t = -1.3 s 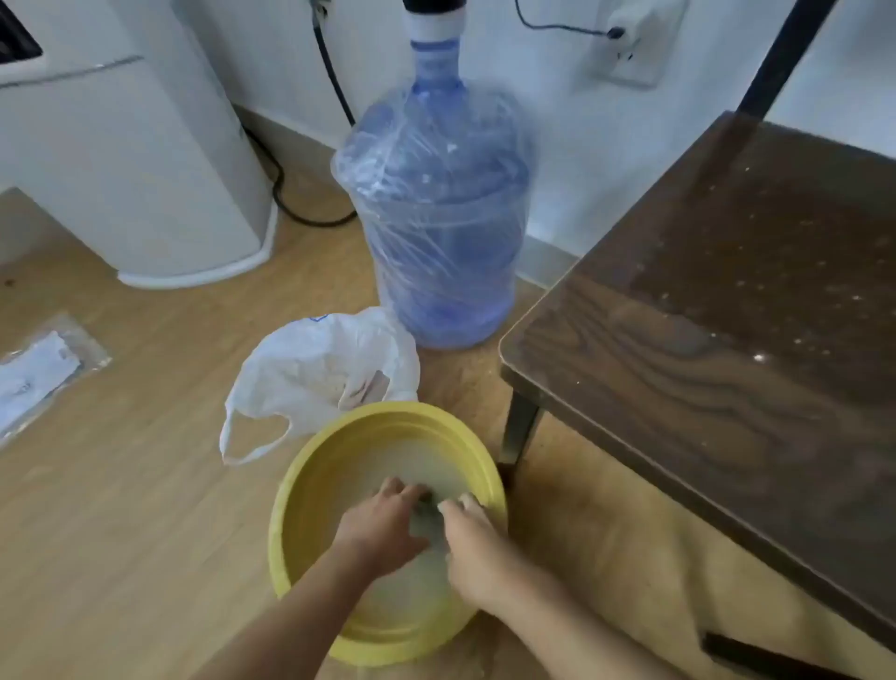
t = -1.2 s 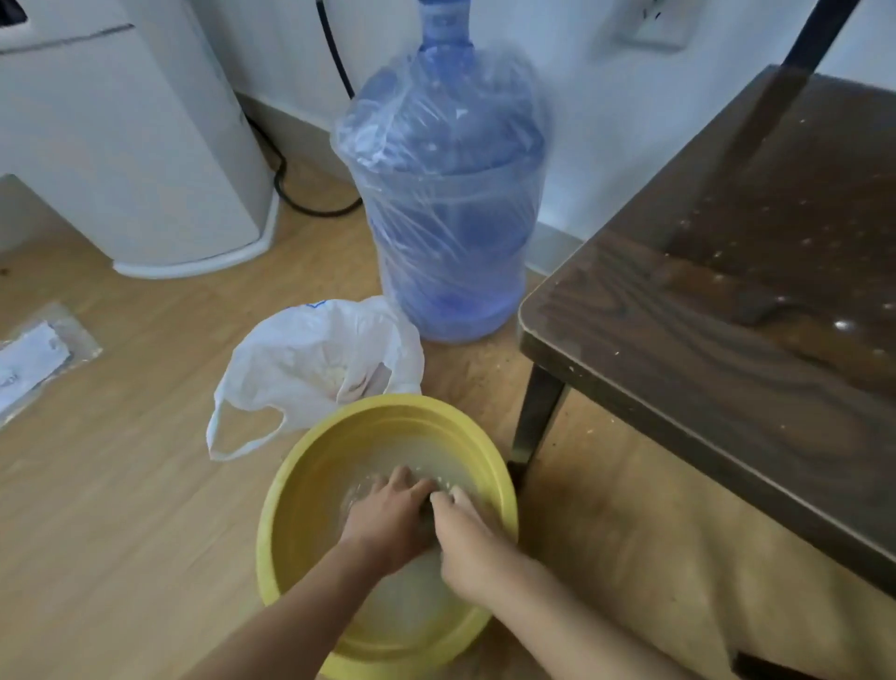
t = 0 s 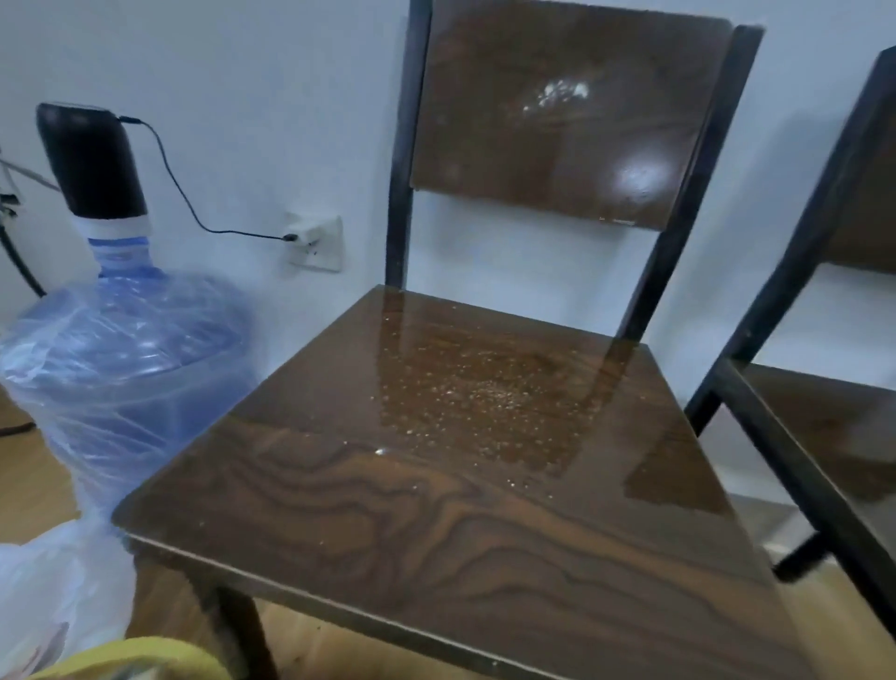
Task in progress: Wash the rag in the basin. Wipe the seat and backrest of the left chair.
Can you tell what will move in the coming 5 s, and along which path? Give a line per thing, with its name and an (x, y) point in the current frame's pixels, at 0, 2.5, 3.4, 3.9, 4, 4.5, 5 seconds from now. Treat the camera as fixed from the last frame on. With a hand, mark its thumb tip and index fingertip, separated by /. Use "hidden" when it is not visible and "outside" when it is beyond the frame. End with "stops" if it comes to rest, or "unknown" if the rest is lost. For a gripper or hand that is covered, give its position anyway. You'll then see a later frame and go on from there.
green rag: hidden hidden (593, 455) (627, 372) (597, 371) (541, 395) (541, 395)

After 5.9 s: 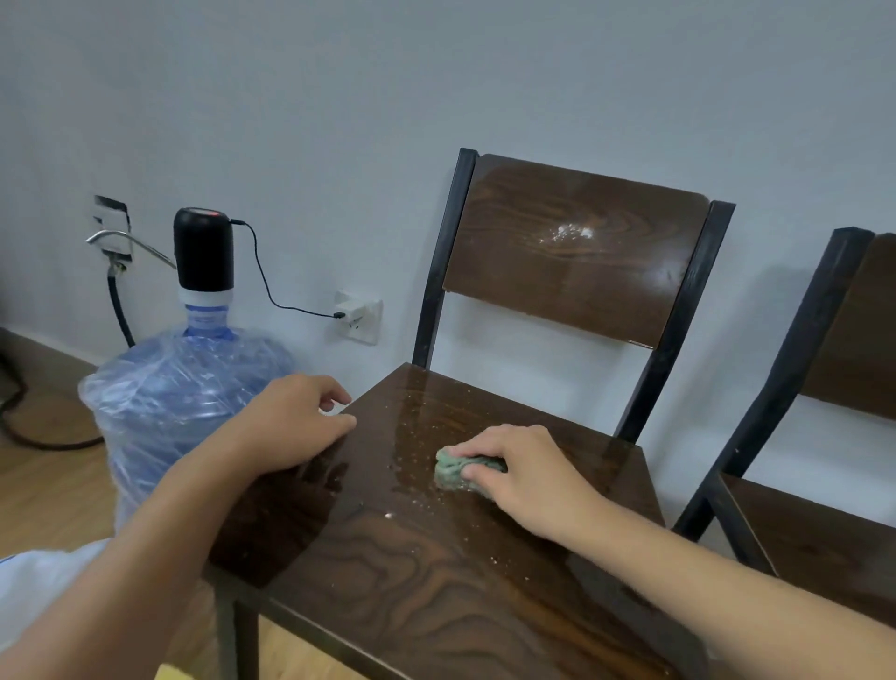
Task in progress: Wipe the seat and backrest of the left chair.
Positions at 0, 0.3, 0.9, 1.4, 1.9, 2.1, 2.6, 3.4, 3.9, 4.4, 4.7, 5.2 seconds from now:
green rag: (463, 468) (498, 602) (574, 594) (576, 472) (533, 440) (485, 536) (581, 431) (393, 570) (566, 451) outside (476, 521) (519, 450)
left hand: (353, 414)/(352, 400) (359, 416)/(360, 405) (363, 425)/(371, 418) (382, 433)/(389, 427) (363, 433)/(372, 428) (366, 424)/(378, 422) (374, 426)/(385, 424) (340, 422)/(349, 421) (350, 427)/(362, 424) (363, 447)/(372, 434) (355, 446)/(363, 434) (341, 418)/(350, 415)
right hand: (463, 461)/(445, 442) (503, 580)/(467, 560) (585, 603)/(546, 570) (578, 462)/(550, 437) (525, 445)/(516, 424) (496, 550)/(463, 520) (589, 436)/(554, 424) (435, 566)/(370, 547) (574, 453)/(539, 434) outside (504, 528)/(449, 511) (511, 446)/(492, 445)

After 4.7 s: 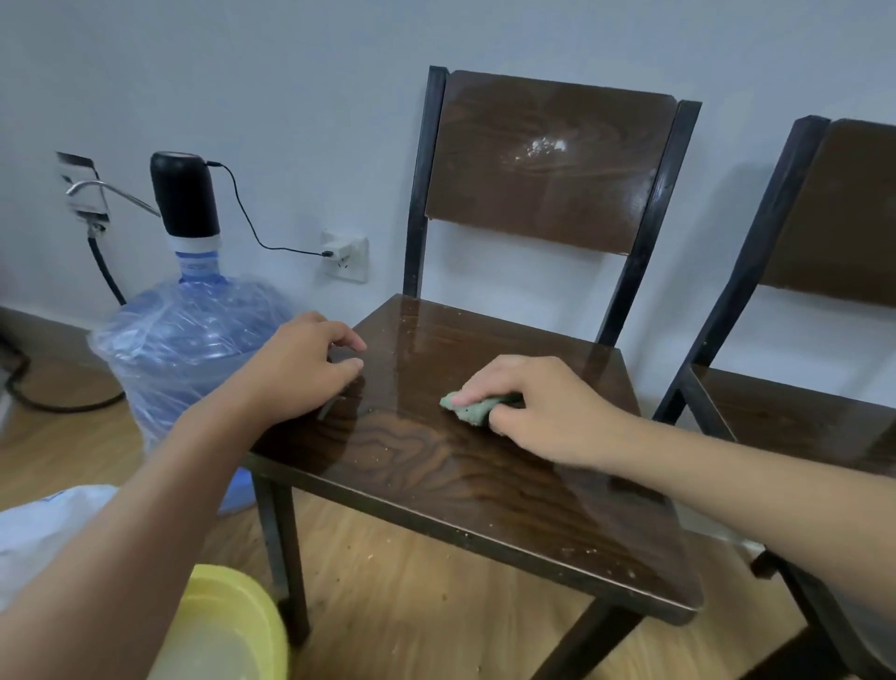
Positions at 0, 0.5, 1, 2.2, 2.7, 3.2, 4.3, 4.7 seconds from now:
green rag: (473, 408) (506, 347) (441, 306) (445, 369) (346, 351) (291, 396) (567, 444) (661, 609)
left hand: (360, 358)/(366, 349) (344, 335)/(352, 333) (317, 346)/(324, 340) (315, 332)/(327, 327) (299, 332)/(313, 326) (272, 326)/(294, 326) (464, 444)/(476, 396) (468, 451)/(486, 400)
right hand: (497, 408)/(449, 399) (499, 343)/(483, 344) (444, 305)/(431, 304) (460, 366)/(418, 349) (345, 353)/(339, 329) (310, 396)/(274, 381) (583, 432)/(533, 428) (688, 596)/(634, 619)

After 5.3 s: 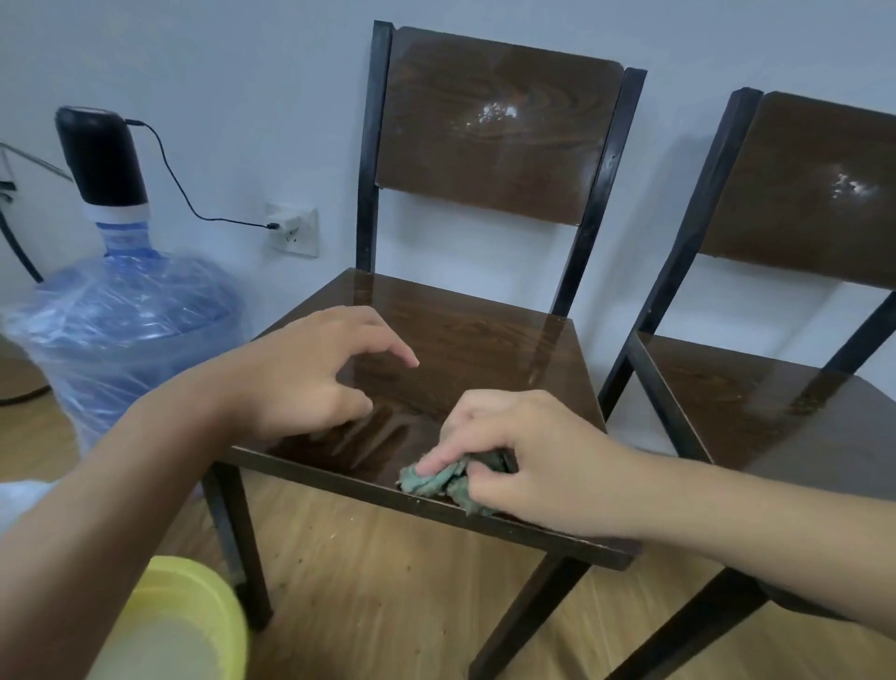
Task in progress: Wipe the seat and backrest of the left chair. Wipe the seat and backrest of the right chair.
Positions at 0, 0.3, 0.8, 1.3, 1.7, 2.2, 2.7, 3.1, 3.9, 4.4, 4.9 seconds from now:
green rag: (451, 480) (459, 500) (568, 91) (496, 86) (461, 74) (491, 85) (590, 123) (601, 226) (881, 402) (817, 395) outside
left hand: (372, 404)/(423, 364) (362, 404)/(417, 359) (392, 196)/(392, 179) (378, 143)/(377, 138) (375, 145)/(377, 141) (376, 147)/(381, 144) (376, 146)/(379, 143) (360, 176)/(359, 183) (691, 333)/(685, 354) (683, 340)/(684, 351) (708, 346)/(719, 352)
right hand: (469, 464)/(416, 469) (482, 490)/(438, 502) (577, 65)/(582, 46) (524, 96)/(507, 75) (492, 84)/(473, 64) (522, 94)/(502, 67) (622, 109)/(593, 77) (627, 227)/(596, 201) (895, 414)/(895, 398) (835, 391)/(811, 381) outside

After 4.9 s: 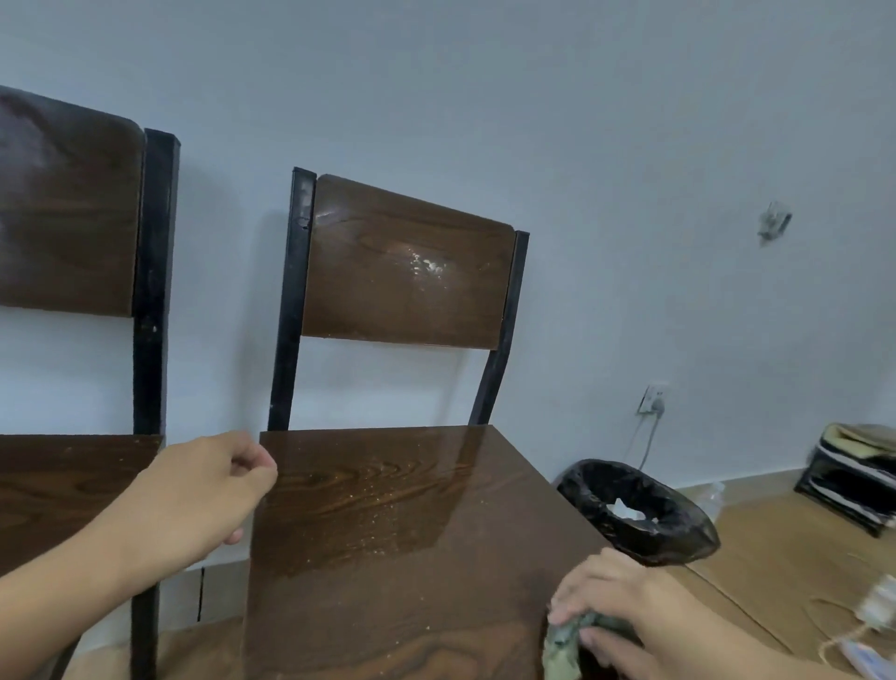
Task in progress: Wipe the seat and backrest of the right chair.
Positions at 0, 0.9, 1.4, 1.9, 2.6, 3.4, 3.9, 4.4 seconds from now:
green rag: (577, 642) (469, 640) (395, 587) (528, 531) outside (577, 561) (375, 467) outside
left hand: (267, 461)/(276, 467) (267, 535)/(282, 511) (249, 536)/(268, 512) (258, 577)/(276, 546) (227, 573)/(243, 553) (221, 584)/(236, 563) (224, 567)/(249, 547) (208, 558)/(230, 537)
right hand: (605, 633)/(594, 617) (472, 622)/(435, 609) (396, 563)/(363, 549) (527, 550)/(521, 535) outside (569, 566)/(562, 560) (384, 470)/(368, 456) outside

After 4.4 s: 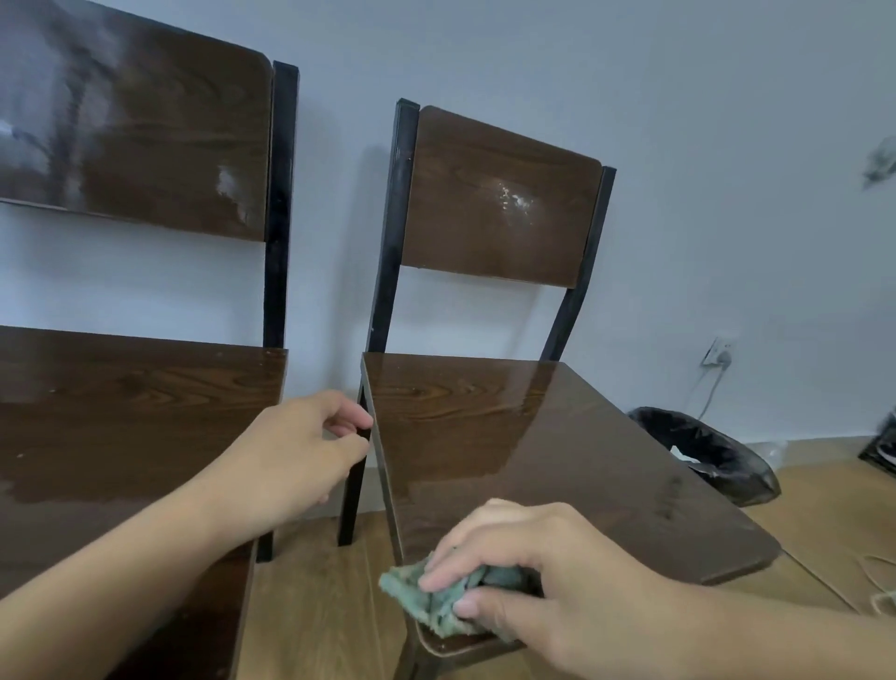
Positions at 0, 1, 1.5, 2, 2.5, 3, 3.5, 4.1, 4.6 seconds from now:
green rag: (451, 593) (482, 362) (418, 482) (452, 645) (681, 580) (796, 524) (718, 479) (611, 206) (533, 228)
left hand: (366, 430)/(382, 415) (378, 410)/(379, 417) (375, 479)/(385, 488) (393, 505)/(396, 514) (426, 472)/(428, 463) (413, 470)/(414, 462) (424, 450)/(422, 442) (396, 238)/(371, 204) (397, 225)/(384, 205)
right hand: (464, 594)/(430, 575) (490, 356)/(485, 360) (428, 479)/(400, 469) (492, 633)/(458, 629) (714, 591)/(703, 592) (808, 518)/(796, 521) (737, 503)/(713, 491) (631, 212)/(615, 188) (548, 259)/(539, 226)

